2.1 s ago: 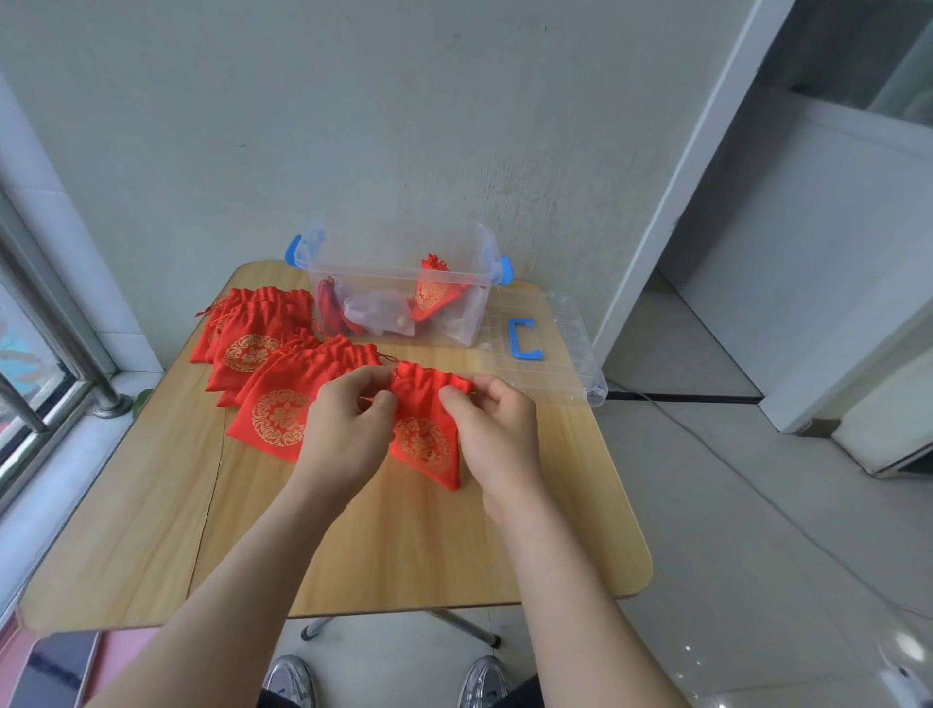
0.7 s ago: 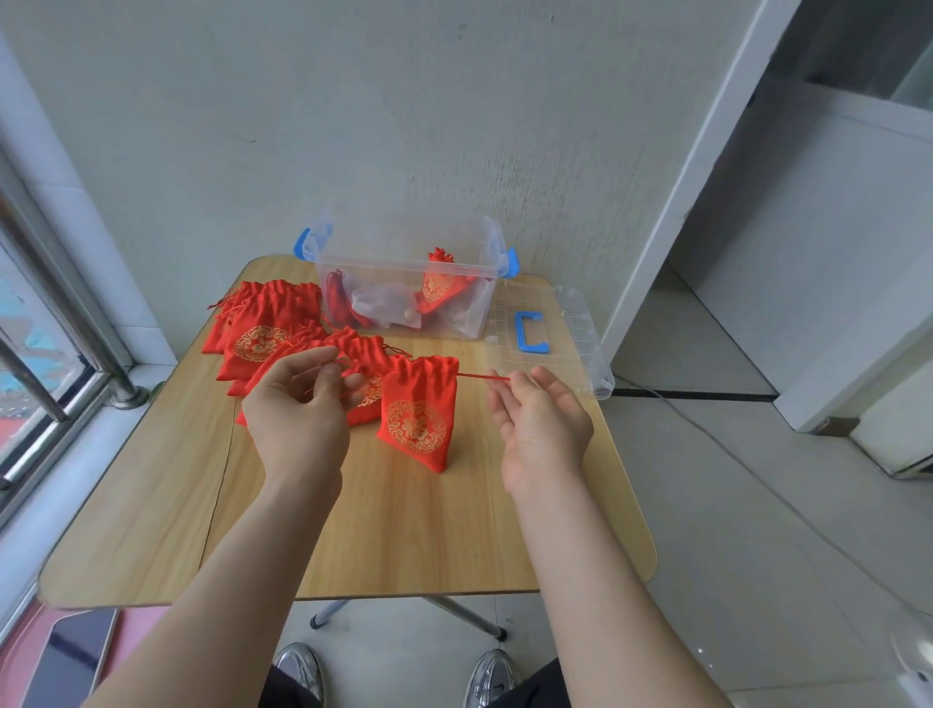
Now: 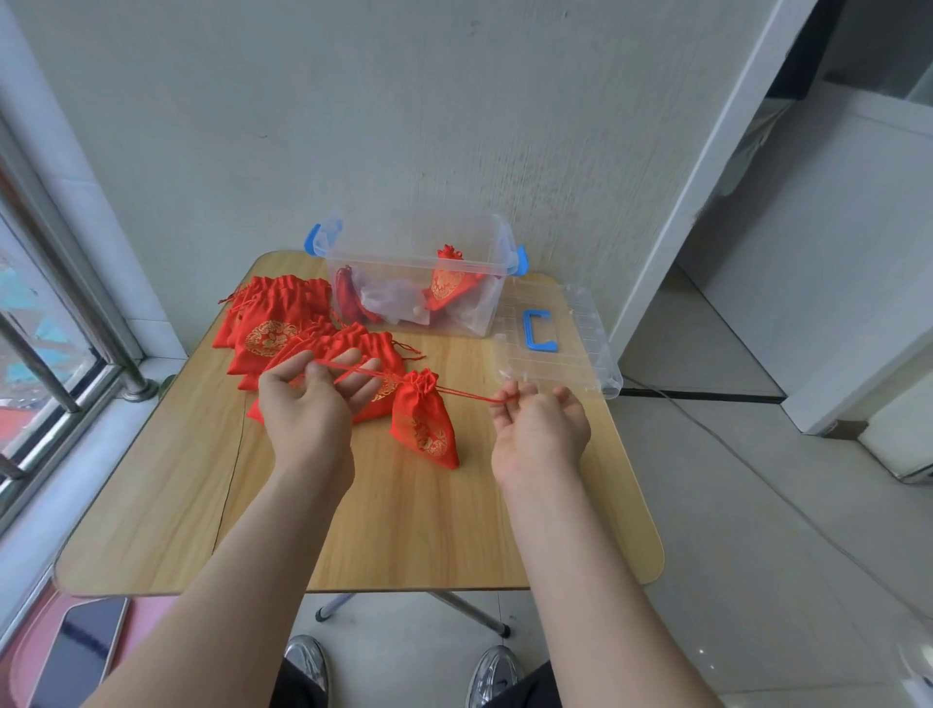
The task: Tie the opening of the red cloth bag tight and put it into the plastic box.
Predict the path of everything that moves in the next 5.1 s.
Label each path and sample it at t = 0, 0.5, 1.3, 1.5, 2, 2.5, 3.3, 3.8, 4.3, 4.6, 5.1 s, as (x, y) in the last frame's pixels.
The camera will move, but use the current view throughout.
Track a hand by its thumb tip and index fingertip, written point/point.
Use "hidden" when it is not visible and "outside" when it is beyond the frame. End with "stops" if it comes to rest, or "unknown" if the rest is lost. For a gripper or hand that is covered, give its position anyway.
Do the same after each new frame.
red drawstring bag with gold emblem: (424, 420) (416, 475) (413, 463) (427, 456) (438, 455) (437, 462) (429, 452) (424, 442) (424, 446) (431, 428) (448, 425)
left hand: (313, 368)/(310, 354) (383, 407)/(392, 398) (416, 402)/(432, 394) (419, 412)/(434, 422) (427, 435)/(429, 444) (436, 427)/(433, 452) (412, 460)/(422, 430) (395, 425)/(420, 425) (409, 407)/(417, 413) (356, 400)/(368, 405) (347, 433)/(359, 426)
right hand: (515, 404)/(541, 385) (451, 471)/(435, 455) (416, 416)/(411, 418) (438, 404)/(435, 409) (453, 395)/(450, 374) (440, 399)/(441, 378) (444, 413)/(437, 421) (441, 413)/(434, 433) (447, 409)/(433, 422) (477, 435)/(459, 448) (489, 456)/(490, 446)

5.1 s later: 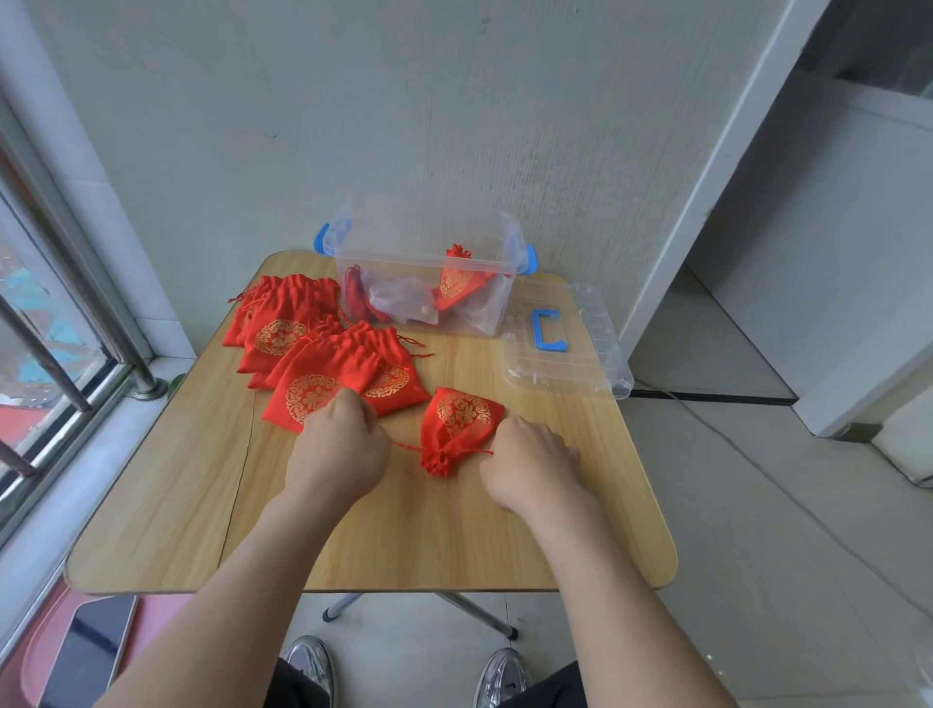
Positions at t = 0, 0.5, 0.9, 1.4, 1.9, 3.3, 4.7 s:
red drawstring bag with gold emblem: (458, 425) (455, 424) (455, 431) (457, 422) (458, 425) (454, 440) (463, 396)
left hand: (357, 432)/(369, 425) (422, 461)/(430, 458) (425, 453)/(421, 471) (443, 445)/(427, 463) (441, 410)/(438, 447) (460, 410)/(446, 434) (459, 380)/(465, 397)
right hand: (500, 456)/(500, 446) (462, 461)/(452, 450) (465, 445)/(457, 461) (470, 449)/(448, 446) (477, 447)/(445, 450) (461, 416)/(460, 429) (482, 385)/(473, 370)

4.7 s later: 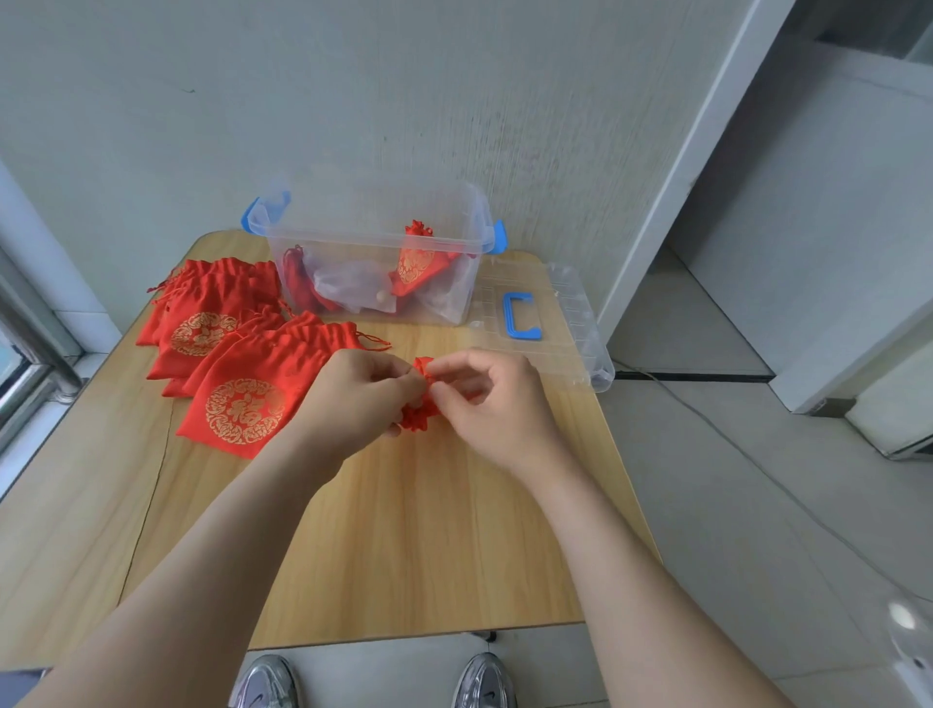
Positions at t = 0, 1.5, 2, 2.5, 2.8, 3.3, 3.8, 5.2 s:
red drawstring bag with gold emblem: (420, 400) (397, 394) (409, 390) (408, 387) (419, 381) (415, 389) (399, 393) (382, 385)
left hand: (414, 381)/(421, 401) (395, 382)/(401, 397) (388, 382)/(396, 365) (389, 381)/(394, 371) (401, 381)/(407, 370) (401, 372)/(404, 387) (372, 330)/(374, 373) (361, 322)/(363, 338)
right hand: (442, 385)/(430, 369) (400, 389)/(383, 383) (412, 371)/(402, 368) (414, 383)/(409, 383) (419, 378)/(416, 376) (416, 384)/(413, 383) (414, 383)/(412, 385) (394, 392)/(411, 404)

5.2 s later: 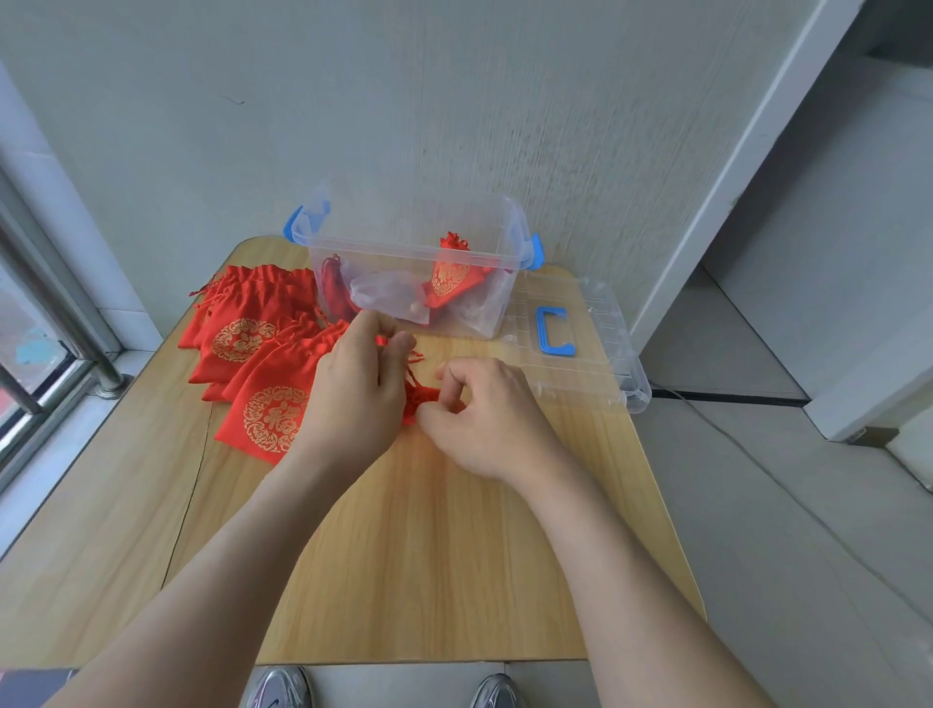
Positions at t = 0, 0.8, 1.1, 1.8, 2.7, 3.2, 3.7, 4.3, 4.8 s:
red drawstring bag with gold emblem: (418, 400) (474, 346) (490, 271) (446, 256) (446, 277) stops
red drawstring bag with gold emblem: (281, 401) (281, 401) (281, 401) (281, 401) (277, 402) (387, 314) (422, 349) (435, 341) (435, 308)
left hand: (400, 337)/(401, 352) (393, 372)/(403, 361) (419, 402)/(415, 390) (425, 389)/(419, 381) (335, 385)/(319, 398) (364, 284)/(378, 301) (373, 280)/(376, 325) (383, 276)/(388, 302) (387, 271)/(383, 273)
right hand: (430, 408)/(448, 421) (473, 336)/(522, 311) (478, 286)/(498, 259) (478, 242)/(468, 231) (418, 396)/(408, 364) (408, 331)/(401, 329) (463, 320)/(456, 305) (480, 294)/(480, 286) (485, 273)/(469, 276)

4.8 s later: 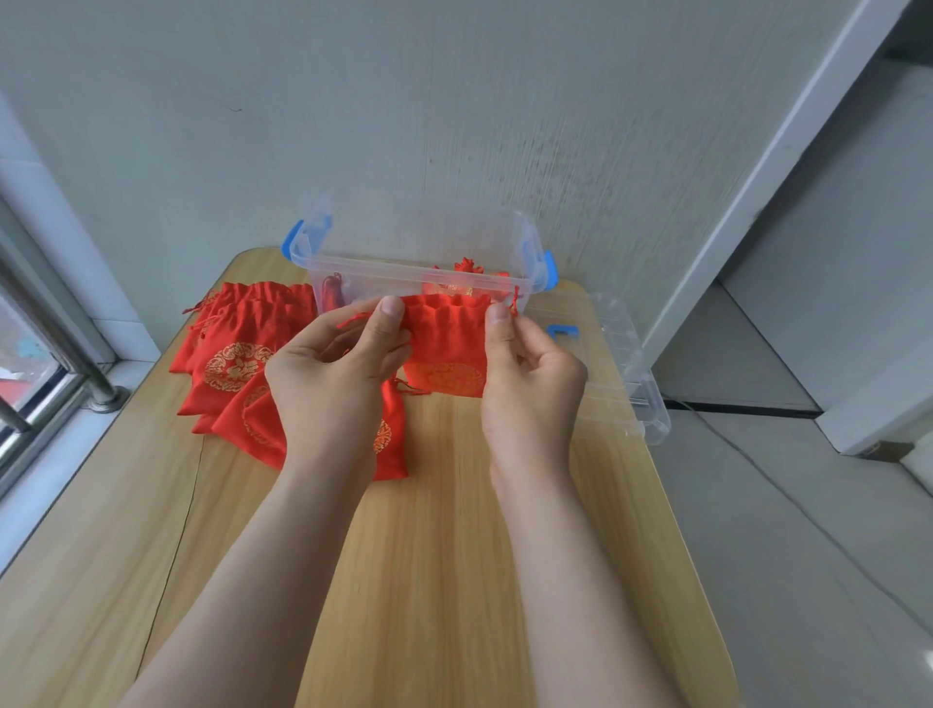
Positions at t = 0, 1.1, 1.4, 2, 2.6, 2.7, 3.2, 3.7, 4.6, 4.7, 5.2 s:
red drawstring bag with gold emblem: (445, 346) (443, 372) (454, 360) (462, 384) (459, 404) (455, 411) (440, 449) (446, 450) (465, 462) (468, 464) (470, 472)
left hand: (393, 305)/(388, 305) (397, 332)/(398, 333) (366, 353)/(390, 326) (335, 354)/(366, 356) (333, 367)/(358, 354) (346, 362)/(368, 347) (418, 374)/(445, 382) (430, 381)/(446, 381) (461, 423)/(467, 433) (469, 423)/(473, 432) (482, 423)/(469, 458)
right hand: (499, 306)/(481, 308) (496, 323)/(488, 332) (521, 326)/(500, 320) (557, 364)/(538, 334) (531, 397)/(528, 366) (520, 379)/(512, 357) (444, 392)/(431, 400) (449, 389)/(442, 415) (487, 371)/(459, 380) (488, 370)/(459, 380) (480, 366)/(458, 370)

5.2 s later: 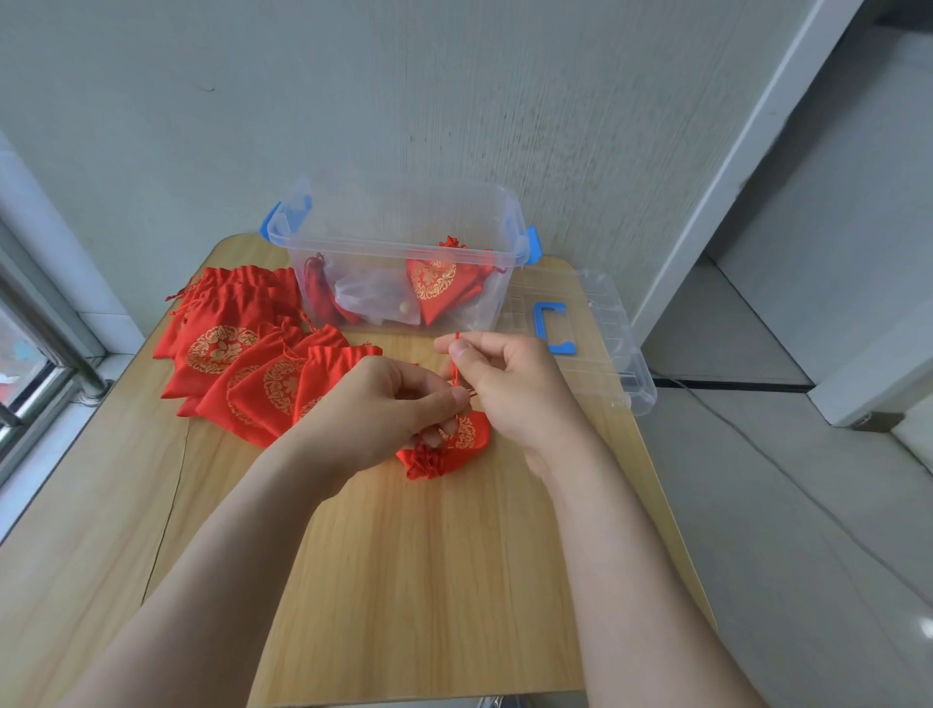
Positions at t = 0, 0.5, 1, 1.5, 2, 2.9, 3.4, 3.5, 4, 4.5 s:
red drawstring bag with gold emblem: (453, 442) (440, 447) (443, 444) (460, 416) (464, 417) (471, 419) (458, 422) (453, 424) (454, 422) (468, 409)
left hand: (464, 394)/(452, 429) (441, 392)/(436, 419) (417, 426)/(417, 390) (425, 390)/(441, 410) (401, 408)/(407, 425) (437, 425)/(433, 441) (424, 425)/(422, 451) (426, 419)/(420, 457) (452, 428)/(433, 454) (430, 400)/(410, 446)
right hand: (461, 339)/(440, 344) (424, 420)/(426, 381) (455, 395)/(450, 414) (463, 376)/(448, 395) (504, 429)/(491, 440) (494, 448)/(476, 426) (476, 438)/(464, 437) (478, 437)/(461, 431) (472, 413)/(463, 422) (449, 451)/(441, 442)

